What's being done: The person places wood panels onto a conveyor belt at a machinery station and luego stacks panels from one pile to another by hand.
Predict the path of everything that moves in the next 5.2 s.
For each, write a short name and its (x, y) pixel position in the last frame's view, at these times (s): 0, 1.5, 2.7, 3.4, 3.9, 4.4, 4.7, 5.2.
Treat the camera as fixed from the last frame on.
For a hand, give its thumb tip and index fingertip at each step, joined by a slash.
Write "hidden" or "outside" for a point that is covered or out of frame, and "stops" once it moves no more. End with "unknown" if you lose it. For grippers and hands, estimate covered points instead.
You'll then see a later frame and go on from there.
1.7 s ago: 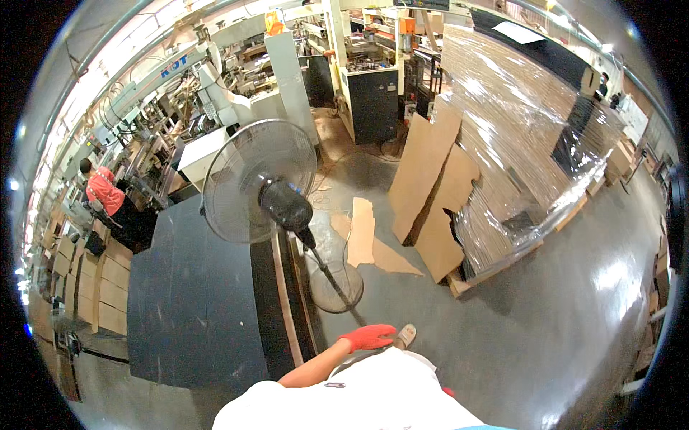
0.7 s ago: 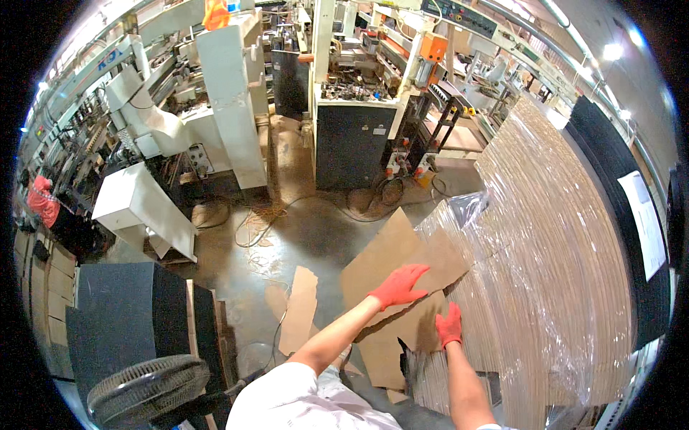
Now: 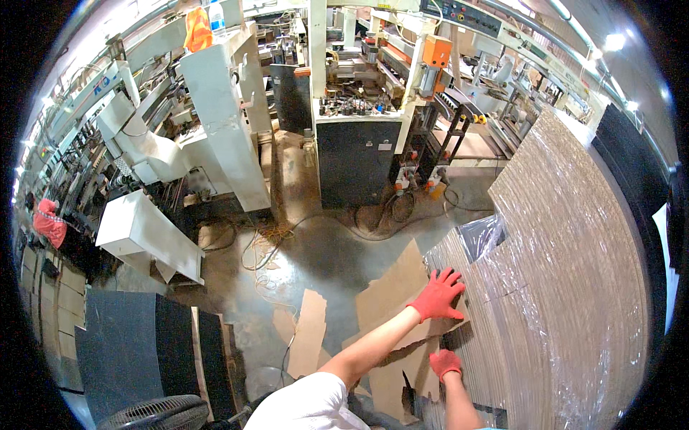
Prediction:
large torn cardboard sheet: (398, 357) outside outside hidden hidden (122, 407) (133, 408) (133, 409)
long cardboard strip: (411, 317) (431, 304) (400, 323) stops
left hand: (459, 317)/(461, 287) (446, 357)/(451, 327) unknown
right hand: (432, 354)/(438, 358) outside unknown

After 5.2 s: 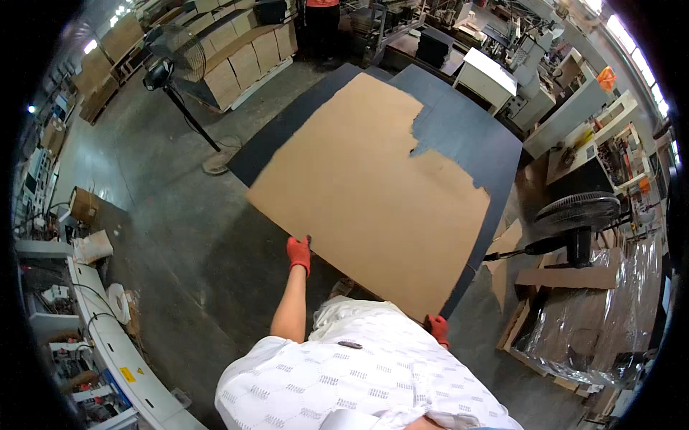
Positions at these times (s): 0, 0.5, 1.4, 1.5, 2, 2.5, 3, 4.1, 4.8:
large torn cardboard sheet: (366, 199) (379, 198) (395, 214) (394, 209) (392, 203) (418, 230) stops
left hand: (308, 233)/(303, 239) (308, 234)/(303, 240) (308, 240)/(306, 244) (308, 242)/(308, 247) (334, 277)/(326, 282) (408, 312)/(405, 305) (449, 398)/(454, 389) (544, 348)/(547, 340) (523, 304)/(512, 295)
right hand: (430, 314)/(431, 321) (434, 325)/(435, 332) (436, 330)/(437, 332) (439, 329)/(442, 328) (432, 342)/(443, 341) (372, 382)/(376, 385) (374, 406)/(372, 408) (482, 400)/(484, 401) (535, 339)/(533, 337)

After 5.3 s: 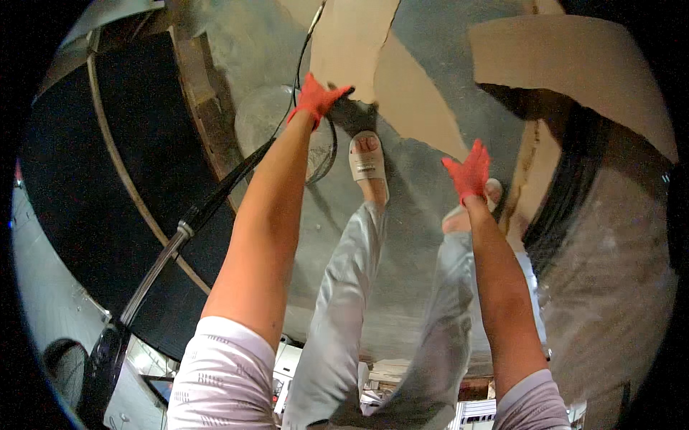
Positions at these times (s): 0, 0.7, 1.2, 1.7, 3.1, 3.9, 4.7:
long cardboard strip: (576, 70) (576, 70) (576, 70) hidden (103, 302) (116, 242) (116, 242)
torn cardboard scraps: (361, 48) (385, 46) (368, 289) (333, 364) (376, 405) (174, 389) (144, 318)
left hand: (351, 90)/(316, 74) (396, 142)/(387, 129) (334, 257)/(360, 259) (329, 361)/(350, 354) (378, 400)/(383, 391) (214, 410)/(214, 408) (185, 368)/(171, 360)
right hand: (443, 162)/(478, 142) (439, 210)/(451, 221) outside/(573, 419) unknown

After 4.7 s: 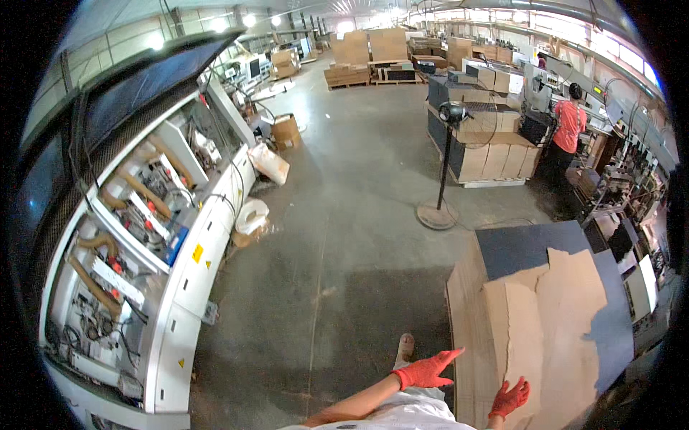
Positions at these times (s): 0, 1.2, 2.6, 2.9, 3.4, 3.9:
left hand: (449, 382)/(462, 347) (419, 195)/(420, 189) (558, 175)/(558, 180) (585, 183)/(586, 186) (610, 200)/(611, 205) (620, 205)/(619, 208)
right hand: (508, 384)/(523, 378) (508, 242)/(511, 253) (574, 192)/(576, 199) (590, 208)/(590, 216) (615, 222)/(615, 229) (652, 244)/(657, 244)

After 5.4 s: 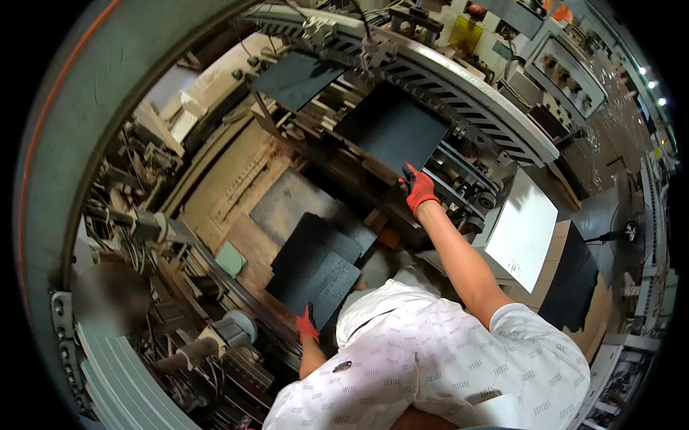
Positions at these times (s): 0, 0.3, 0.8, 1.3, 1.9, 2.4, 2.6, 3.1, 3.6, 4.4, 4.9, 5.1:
black wood panel: (392, 129) (401, 136) (480, 211) (507, 255) (524, 249) (528, 248) (527, 247) (575, 250) (559, 231) (515, 240) (519, 239) (522, 232)
black wood panel: (314, 284) (312, 261) (390, 159) (389, 132) (383, 126) (379, 124) (381, 125) (380, 126) (384, 126) (389, 129) stops
left hand: (306, 305)/(302, 306) (300, 291)/(295, 287) (368, 183)/(362, 183) (373, 151)/(372, 156) (373, 148)/(363, 152) (366, 148)/(356, 147) (370, 146)/(358, 153) (365, 147)/(362, 154) (375, 146)/(364, 155) (375, 147)/(374, 155) (375, 149)/(371, 148) (374, 150)/(370, 150)
right hand: (408, 163)/(407, 170) (426, 176)/(423, 177) (484, 286)/(487, 284) (483, 324)/(490, 317) (520, 292)/(520, 291) (530, 294)/(531, 285) (531, 288)/(529, 280) (547, 289)/(560, 291) (538, 288)/(547, 283) (528, 282)/(529, 274) (531, 269)/(543, 266) (530, 247)/(536, 244)

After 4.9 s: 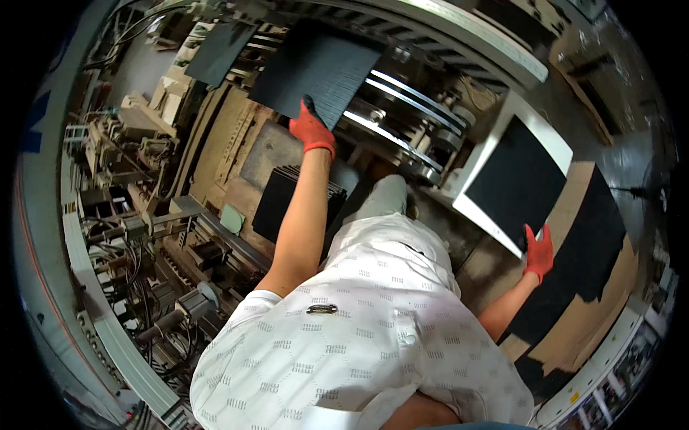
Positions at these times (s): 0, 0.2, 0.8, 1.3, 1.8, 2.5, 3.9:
black wood panel: (317, 75) (316, 78) (317, 75) (321, 69) (325, 75) (332, 116) (521, 224)
black wood panel: (280, 207) (280, 207) (280, 207) (299, 209) (298, 210) (304, 242) (317, 69)
left hand: (302, 99)/(303, 98) (303, 100)/(302, 100) (309, 142)/(309, 142) (304, 239)/(304, 248) (315, 246)/(314, 244) (309, 264)/(307, 259) (301, 100)/(303, 104)
right hand: (529, 227)/(549, 224) (523, 202)/(535, 198) (343, 108)/(347, 103) (353, 98)/(354, 97) (349, 107)/(363, 95) (355, 153)/(367, 141) (497, 296)/(515, 279)

